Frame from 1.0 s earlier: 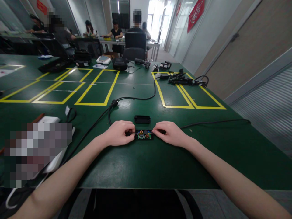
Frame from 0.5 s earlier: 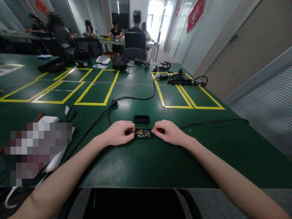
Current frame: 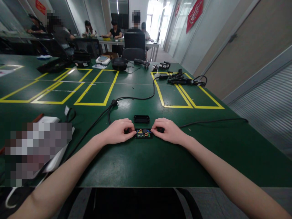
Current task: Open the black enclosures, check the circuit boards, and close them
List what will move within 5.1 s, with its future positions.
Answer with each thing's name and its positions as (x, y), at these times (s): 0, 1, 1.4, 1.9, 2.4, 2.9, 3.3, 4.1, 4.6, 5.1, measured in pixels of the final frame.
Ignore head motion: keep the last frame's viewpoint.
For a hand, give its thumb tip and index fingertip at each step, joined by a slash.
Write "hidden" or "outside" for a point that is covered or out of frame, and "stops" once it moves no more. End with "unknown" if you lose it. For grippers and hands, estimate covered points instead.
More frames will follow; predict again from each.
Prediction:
black enclosure lid: (141, 119) (143, 120) (143, 123) (143, 123) (143, 124) (143, 124) (143, 124) (144, 125) (144, 131) (143, 131)
left hand: (135, 132)/(131, 135) (135, 125)/(134, 127) (135, 125)/(133, 129) (136, 127)/(133, 131) (136, 128)/(132, 131) (136, 128)/(132, 132) (136, 129)/(132, 132) (133, 128)/(134, 132) (130, 123)/(134, 131) (141, 137)/(141, 128)
right hand: (152, 131)/(154, 133) (151, 124)/(150, 123) (150, 124)/(151, 125) (150, 126)/(152, 125) (150, 127)/(152, 125) (151, 128)/(149, 120) (150, 129)/(152, 127) (150, 128)/(151, 124) (150, 128)/(153, 133) (149, 133)/(152, 134)

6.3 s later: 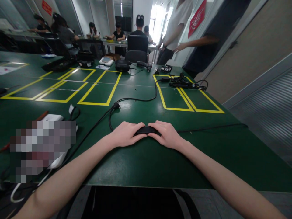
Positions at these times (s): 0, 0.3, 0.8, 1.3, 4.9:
left hand: (145, 136)/(143, 131) (146, 135)/(143, 130) (142, 136)/(145, 129) (145, 139)/(146, 127) (144, 140)/(145, 137)
right hand: (147, 134)/(146, 129) (147, 134)/(147, 129) (150, 133)/(146, 130) (148, 140)/(149, 135) unknown

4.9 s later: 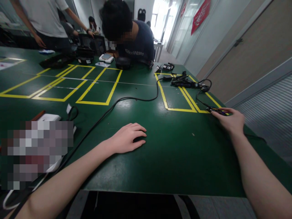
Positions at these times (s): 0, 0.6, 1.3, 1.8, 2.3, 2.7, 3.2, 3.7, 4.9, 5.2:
black enclosure lid: hidden (209, 114) hidden hidden hidden (145, 123) stops
black enclosure base: hidden hidden hidden (152, 143) (146, 155) (146, 155) (146, 147) stops
circuit board with power cables: hidden (221, 112) (185, 125) (154, 136) (149, 138) (148, 138) (146, 136) (144, 134) (146, 139) (146, 140)
left hand: (144, 142)/(146, 138) (144, 142)/(146, 139) (144, 142)/(146, 139) (149, 145)/(151, 130) (147, 152)/(149, 130) (147, 151)/(147, 127) (140, 135)/(139, 134) (138, 133)/(138, 132) (133, 138)/(134, 138) (133, 140)/(132, 140)

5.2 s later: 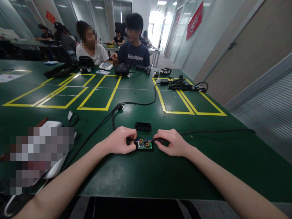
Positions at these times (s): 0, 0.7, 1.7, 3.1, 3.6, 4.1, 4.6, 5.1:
black enclosure lid: (143, 127) (143, 127) (143, 127) (143, 127) (144, 128) (145, 129) (145, 130) (144, 133)
black enclosure base: (145, 149) (145, 142) stops
circuit board with power cables: (145, 144) (144, 138) stops
left hand: (132, 144)/(132, 144) (132, 139)/(133, 140) (133, 138)/(134, 139) (138, 138)/(135, 140) (135, 129)/(135, 128) (136, 130)/(135, 130) (133, 130)/(135, 131) (130, 129)/(134, 131)
right hand: (156, 142)/(154, 143) (155, 138)/(151, 137) (152, 141)/(151, 139) (154, 139)/(150, 140) (153, 129)/(151, 128) (152, 130)/(154, 128) (151, 131)/(153, 129) (152, 132)/(152, 131)

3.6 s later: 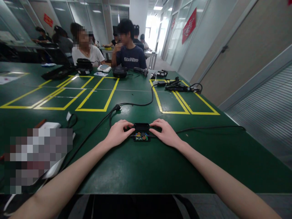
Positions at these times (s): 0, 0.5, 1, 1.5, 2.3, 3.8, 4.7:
black enclosure lid: (141, 127) (143, 128) (142, 129) (142, 132) (142, 135) (144, 136) (144, 136)
left hand: (133, 129)/(133, 128) (134, 130)/(133, 130) (131, 130)/(133, 131) (128, 128)/(132, 130) (132, 131)/(136, 132) (143, 142)/(142, 136) (144, 141)/(144, 132)
right hand: (150, 129)/(149, 128) (149, 129)/(151, 128) (148, 130)/(151, 129) (149, 131)/(150, 131) (149, 142)/(148, 134) (145, 143)/(144, 135) (146, 140)/(145, 134)

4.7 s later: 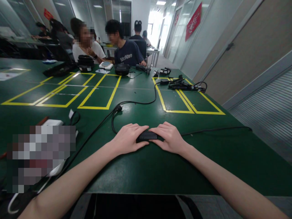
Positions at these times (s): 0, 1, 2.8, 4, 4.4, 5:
black enclosure lid: (147, 135) (147, 136) hidden hidden hidden (180, 119)
black enclosure base: (147, 140) (147, 140) hidden hidden hidden (182, 122)
left hand: (148, 140)/(147, 131) (146, 138)/(143, 132) (144, 136)/(146, 135) (144, 138)/(146, 138) stops

